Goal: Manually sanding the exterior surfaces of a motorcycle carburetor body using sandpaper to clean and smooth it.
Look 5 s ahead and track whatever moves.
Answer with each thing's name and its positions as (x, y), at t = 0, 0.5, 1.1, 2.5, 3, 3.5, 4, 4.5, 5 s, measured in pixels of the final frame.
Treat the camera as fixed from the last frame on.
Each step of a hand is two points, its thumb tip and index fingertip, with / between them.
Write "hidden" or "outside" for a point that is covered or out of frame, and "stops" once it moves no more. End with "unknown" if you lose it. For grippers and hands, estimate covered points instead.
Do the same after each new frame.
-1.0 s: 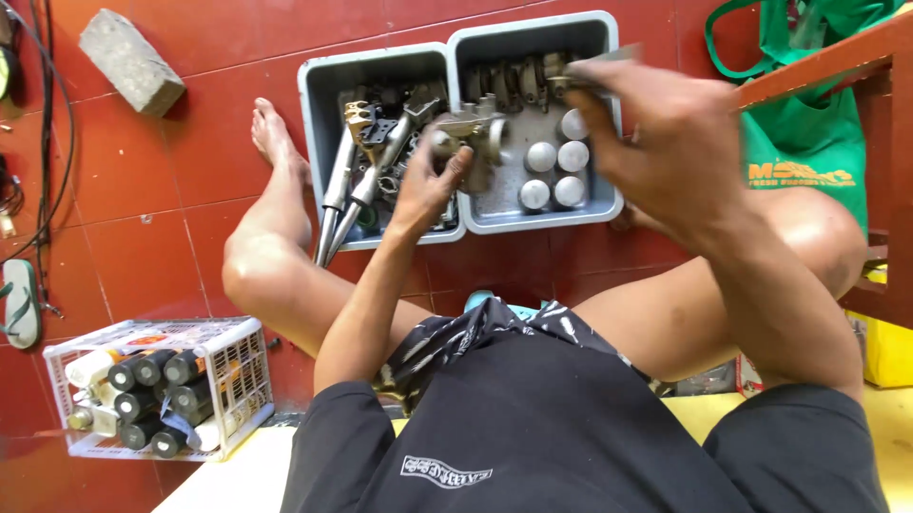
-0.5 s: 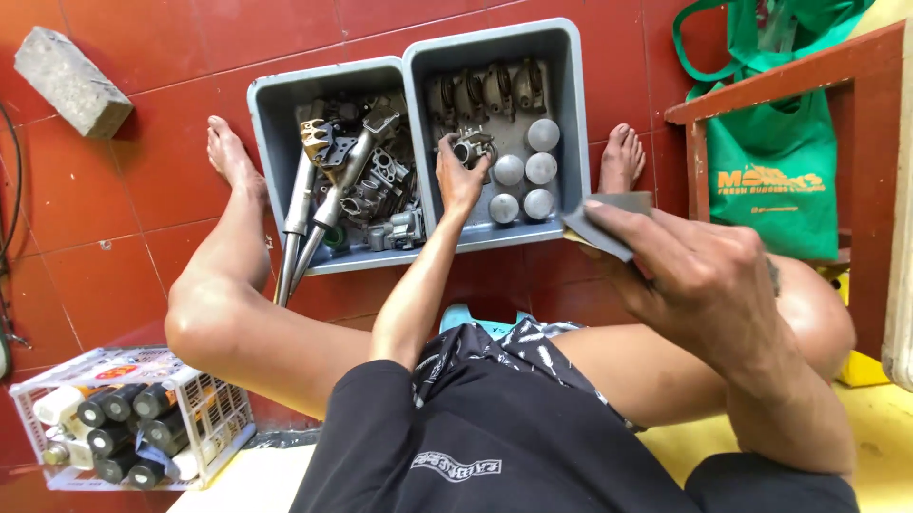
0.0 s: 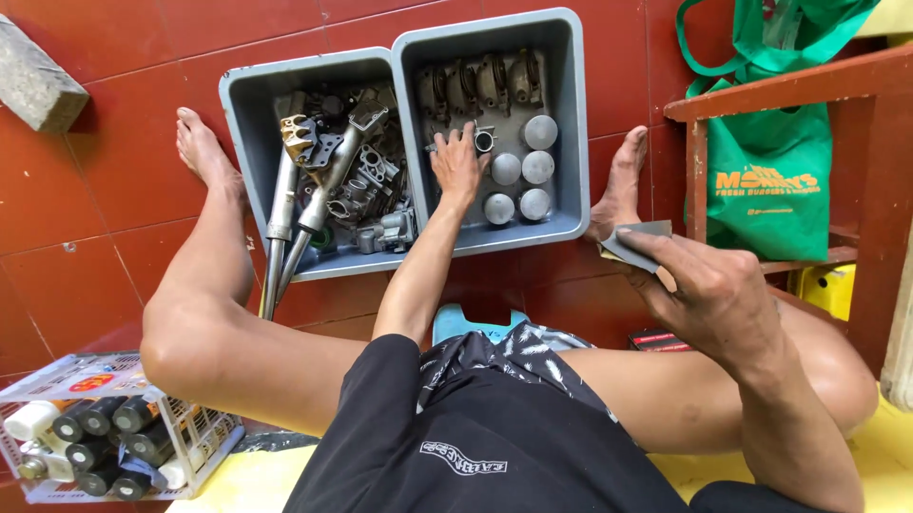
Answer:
metal carburetor body: (365, 182) (365, 182) (365, 182) (365, 182) (365, 182) (344, 197) (362, 207) (391, 195) (388, 207)
folded gray sandpaper: (636, 245) (628, 249) (621, 255) (616, 261) (613, 261) (588, 246) (487, 237) (455, 220) (435, 217)
left hand: (487, 156)/(469, 124) (472, 170)/(474, 133) (488, 153)/(468, 120) (374, 153)/(362, 133) (299, 208)/(299, 204) (353, 208)/(315, 185) (276, 180)/(341, 143) (319, 162)/(356, 138) (311, 198)/(334, 166)
right hand: (646, 264)/(625, 233) (639, 268)/(620, 235) (639, 276)/(616, 240) (634, 284)/(608, 248) (613, 286)/(600, 248) (568, 280)/(584, 250) (489, 263)/(460, 222) (436, 232)/(416, 217) (426, 223)/(415, 204)

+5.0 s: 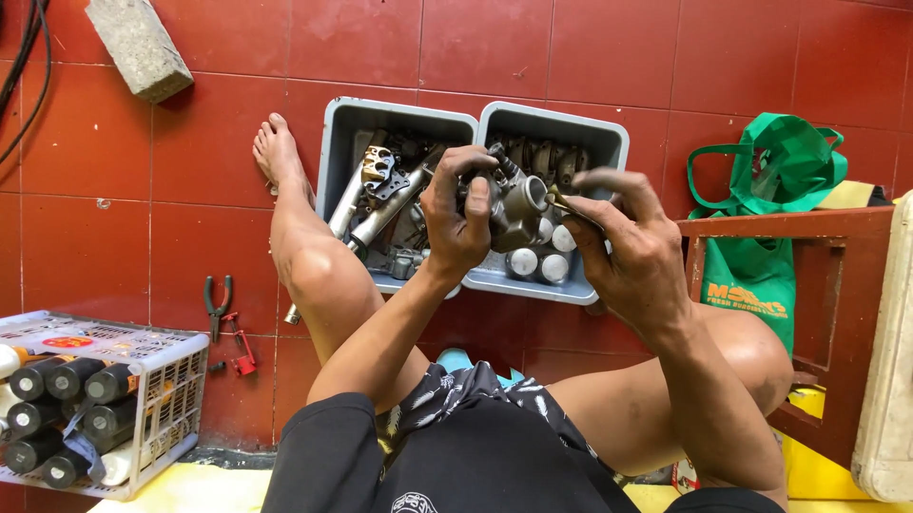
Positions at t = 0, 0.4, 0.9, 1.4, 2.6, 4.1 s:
metal carburetor body: (511, 207) (512, 219) (496, 220) (496, 219) (501, 225) (495, 203)
folded gray sandpaper: (575, 209) (576, 213) (547, 228) (543, 237) (568, 223) (514, 252)
left hand: (477, 178)/(494, 163) (503, 211)/(502, 180) (480, 191)/(495, 159) (450, 180)/(496, 177) (493, 176)/(498, 174) (469, 168)/(468, 153)
right hand: (569, 211)/(559, 198) (579, 215)/(583, 207) (545, 230)/(557, 215) (520, 246)/(540, 231) (546, 226)/(560, 217) (528, 248)/(501, 242)

